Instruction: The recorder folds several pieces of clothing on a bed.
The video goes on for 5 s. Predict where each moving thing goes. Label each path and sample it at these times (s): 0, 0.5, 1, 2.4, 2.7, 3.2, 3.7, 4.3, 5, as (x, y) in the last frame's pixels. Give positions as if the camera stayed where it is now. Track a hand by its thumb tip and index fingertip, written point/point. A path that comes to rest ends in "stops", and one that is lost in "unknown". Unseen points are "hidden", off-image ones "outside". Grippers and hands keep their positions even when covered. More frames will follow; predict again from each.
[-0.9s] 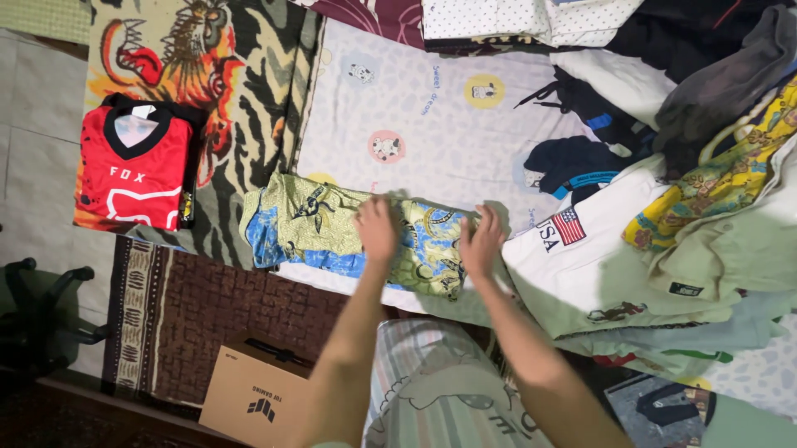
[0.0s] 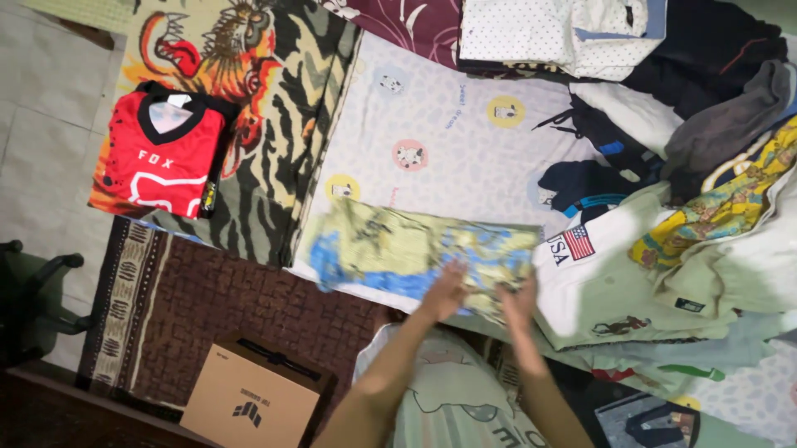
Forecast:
blue and yellow patterned collared shirt: (423, 258) (397, 259) (388, 259) (385, 258) (386, 256) (417, 234) (411, 249) stops
left hand: (467, 288)/(463, 261) (377, 260)/(378, 251) (354, 253)/(344, 233) (367, 269)/(362, 264) (363, 266)/(359, 252) (372, 248)/(394, 255) (362, 251)/(359, 245) (363, 258)/(365, 233) (403, 281)/(410, 252)
right hand: (492, 284)/(520, 263) (391, 300)/(395, 263) (396, 258)/(409, 234) (412, 277)/(421, 277) (419, 266)/(436, 265) (399, 295)/(388, 274) (428, 280)/(436, 272) (403, 269)/(414, 248) (421, 247)/(425, 224)

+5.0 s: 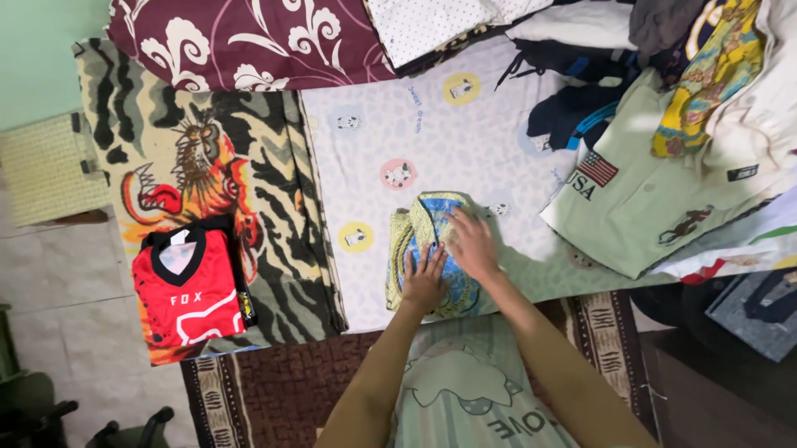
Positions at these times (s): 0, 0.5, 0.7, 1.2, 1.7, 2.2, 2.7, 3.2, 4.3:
blue and yellow patterned collared shirt: (438, 253) (434, 253) (436, 257) (402, 302) (142, 381) (73, 324) (115, 313) (129, 314) (129, 314)
left hand: (449, 285)/(443, 255) (419, 286)/(412, 258) (413, 286)/(392, 261) (393, 293)/(392, 285) (218, 331)/(215, 320) (191, 297)/(165, 293) (213, 301)/(191, 288) (289, 359)/(284, 360) (509, 289)/(512, 282)
right hand: (451, 246)/(445, 224) (442, 276)/(449, 250) (465, 284)/(489, 266) (440, 281)/(443, 266) (263, 306)/(259, 278) (210, 293)/(229, 264) (212, 300)/(224, 268) (312, 338)/(316, 317) (587, 263)/(607, 247)

